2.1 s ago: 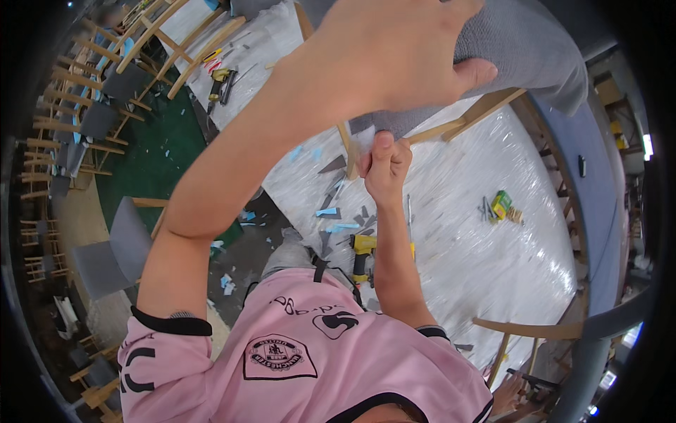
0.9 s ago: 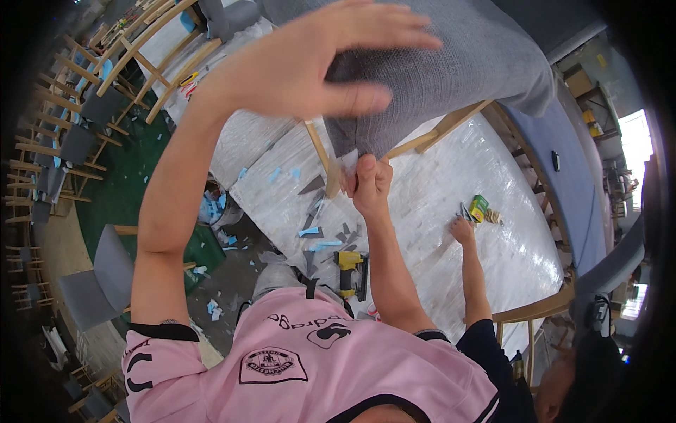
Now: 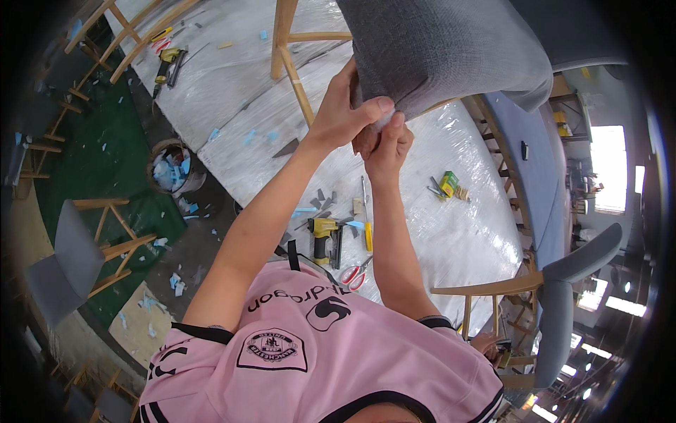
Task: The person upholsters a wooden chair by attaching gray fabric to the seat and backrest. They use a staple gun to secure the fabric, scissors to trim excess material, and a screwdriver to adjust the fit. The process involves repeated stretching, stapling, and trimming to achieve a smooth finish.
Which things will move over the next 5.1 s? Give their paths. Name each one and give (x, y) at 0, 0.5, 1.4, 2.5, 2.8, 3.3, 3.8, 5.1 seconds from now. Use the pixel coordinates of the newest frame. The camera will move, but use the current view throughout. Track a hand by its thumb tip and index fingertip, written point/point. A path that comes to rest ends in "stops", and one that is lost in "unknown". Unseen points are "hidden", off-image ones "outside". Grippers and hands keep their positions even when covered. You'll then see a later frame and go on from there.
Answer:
small tan strip: (358, 206) (358, 206) (358, 206) (358, 206) (358, 206) (358, 206) hidden (424, 91)
gray fabric seat cover: (438, 48) (441, 47) (437, 41) (430, 72) (436, 66) (355, 59) (375, 54) (438, 32)
left hand: (390, 106)/(380, 58) (392, 110)/(363, 75) (383, 93)/(381, 121) (388, 106)/(384, 89) (394, 104)/(388, 90) (334, 75)/(340, 52) (349, 85)/(361, 61) (391, 96)/(391, 80)
right hand: (403, 120)/(374, 148) (405, 118)/(374, 148) (422, 111)/(383, 140) (405, 114)/(369, 149) (408, 108)/(373, 141) (386, 220)/(381, 226) (346, 204)/(351, 208) (407, 108)/(420, 124)

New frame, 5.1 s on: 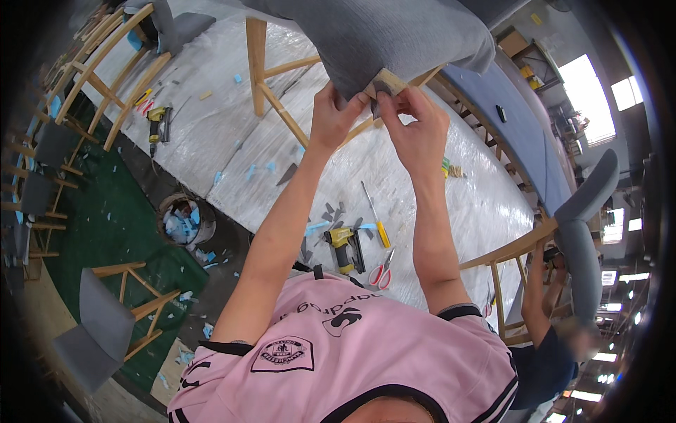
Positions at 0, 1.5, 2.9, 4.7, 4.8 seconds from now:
small tan strip: (389, 81) (423, 196) stops
gray fabric seat cover: (386, 34) (376, 56) (367, 64) (375, 31) (373, 24)
left hand: (366, 94)/(362, 83) (336, 97)/(342, 82) (343, 102)/(345, 100) (376, 102)/(356, 66) (377, 103)/(359, 70)
right hand: (380, 98)/(394, 107) (376, 99)/(355, 124) (365, 115)/(350, 145) (336, 253)/(352, 231) (341, 247)/(359, 226)

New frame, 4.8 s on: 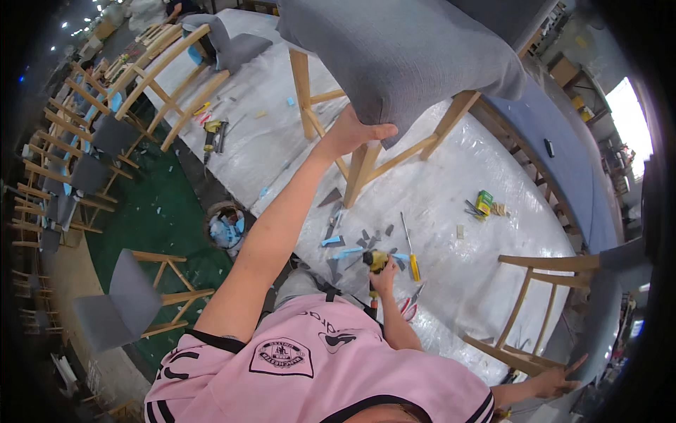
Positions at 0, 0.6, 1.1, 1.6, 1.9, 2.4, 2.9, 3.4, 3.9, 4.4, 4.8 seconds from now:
yellow pneumatic staple gun: (376, 261) (440, 157) (436, 151) (352, 164) (341, 147) (327, 135) (355, 208) (361, 268) (379, 265) stops
gray fabric seat cover: (396, 53) (392, 70) (392, 61) (374, 45) (367, 40) (372, 39) (384, 50) (384, 50) (385, 78) (370, 76) (369, 71)
left hand: (397, 131)/(387, 99) (392, 125)/(390, 101) (395, 127)/(390, 101) (402, 136)/(403, 129) (398, 142)/(403, 138) (396, 146)/(399, 145) (368, 164)/(381, 129) (311, 149)/(314, 139) (368, 137)/(374, 123) (362, 131)/(367, 120) (360, 122)/(361, 114)
right hand: (372, 272)/(392, 254) (416, 166)/(422, 154) (406, 164)/(415, 152) (339, 176)/(389, 131) (322, 159)/(384, 123) (320, 142)/(378, 121) (340, 218)/(379, 194) (365, 254)/(376, 246) (408, 144)/(405, 131) (413, 130)/(410, 120) (405, 124)/(416, 115)

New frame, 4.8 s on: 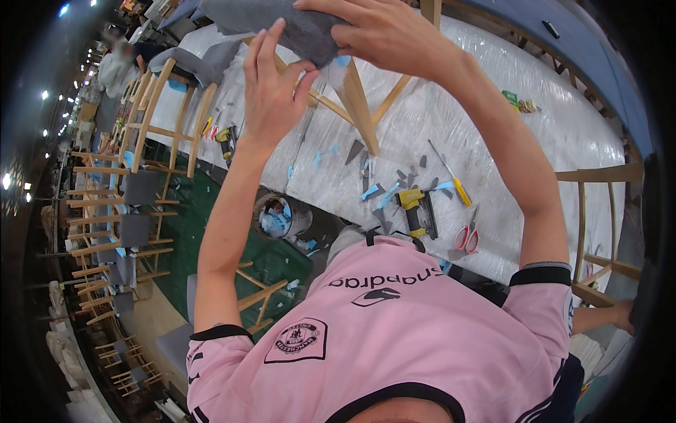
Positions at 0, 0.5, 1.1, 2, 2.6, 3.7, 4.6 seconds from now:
red and white scissors: (469, 234) (469, 234) (469, 234) (469, 234) (469, 234) (387, 172) (347, 111)
gray fabric seat cover: (290, 23) (275, 10) (302, 7) stops
blue foam piece: (342, 61) (342, 61) (340, 51) (352, 44) (330, 56) stops
left hand: (312, 70)/(307, 63) (286, 43)/(277, 34) (310, 62)/(299, 63) (325, 71)/(334, 48) (313, 67)/(305, 55) (306, 54)/(294, 46) (303, 55)/(291, 47)
right hand: (346, 48)/(352, 35) (335, 20)/(339, 7) (343, 47)/(344, 67) (354, 40)/(352, 52) (364, 92)/(362, 102) (366, 173)/(400, 138) (326, 125)/(352, 86)

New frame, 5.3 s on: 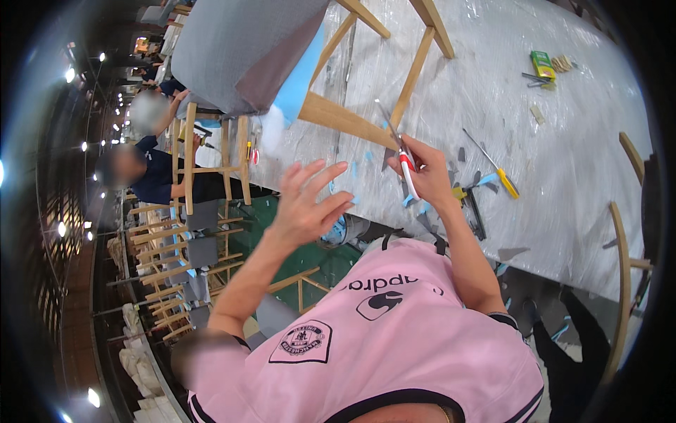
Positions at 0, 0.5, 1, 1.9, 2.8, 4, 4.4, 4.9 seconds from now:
red and white scissors: (402, 157) (376, 75) (398, 73) (417, 36) (372, 60) (302, 127) (314, 120) (361, 135)
blue foam piece: (285, 110) (281, 116) (292, 91) (299, 93) (321, 111) (308, 163) (312, 157) (308, 156)
left hand: (336, 191)/(338, 176) (272, 138)/(283, 134) (270, 115)/(292, 114) (273, 110)/(297, 105) (316, 123)/(319, 108) (289, 118)/(311, 134) (294, 113)/(316, 124) (297, 116)/(313, 112)
right hand: (387, 165)/(396, 138) (348, 151)/(323, 99) (369, 135)/(345, 97) (403, 77)/(380, 75) (416, 83)/(386, 76) (364, 142)/(364, 84) (372, 125)/(370, 84) (351, 181)/(392, 112)

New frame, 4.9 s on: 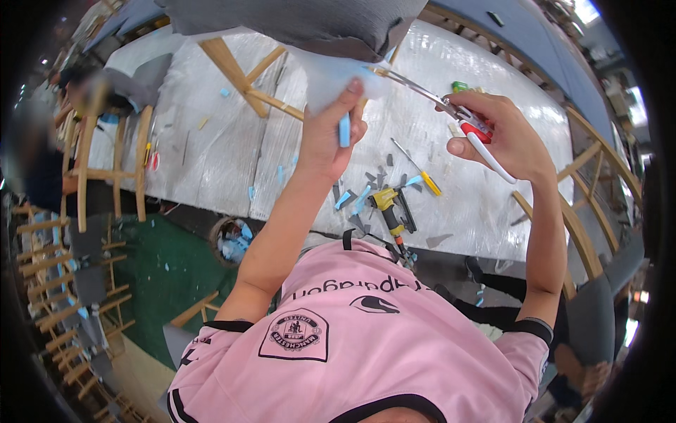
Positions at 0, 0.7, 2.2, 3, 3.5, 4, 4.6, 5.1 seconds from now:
red and white scissors: (457, 116) (443, 111) (332, 123) (332, 120) (328, 120) (327, 124) stops
blue foam piece: (344, 130) (370, 131) (311, 97) stops
left hand: (350, 84)/(357, 86) (388, 89)/(381, 90) (341, 71)/(344, 70) (342, 70)/(347, 61) (341, 72)/(345, 66) (339, 75)/(343, 69) (341, 76)/(345, 68) (339, 73)/(344, 64)
right hand: (443, 152)/(450, 108) (412, 131)/(434, 94) (307, 117)/(337, 98) (304, 115)/(333, 100) (305, 118)/(331, 98) (303, 127)/(328, 105) (310, 129)/(331, 102) (303, 125)/(323, 110)

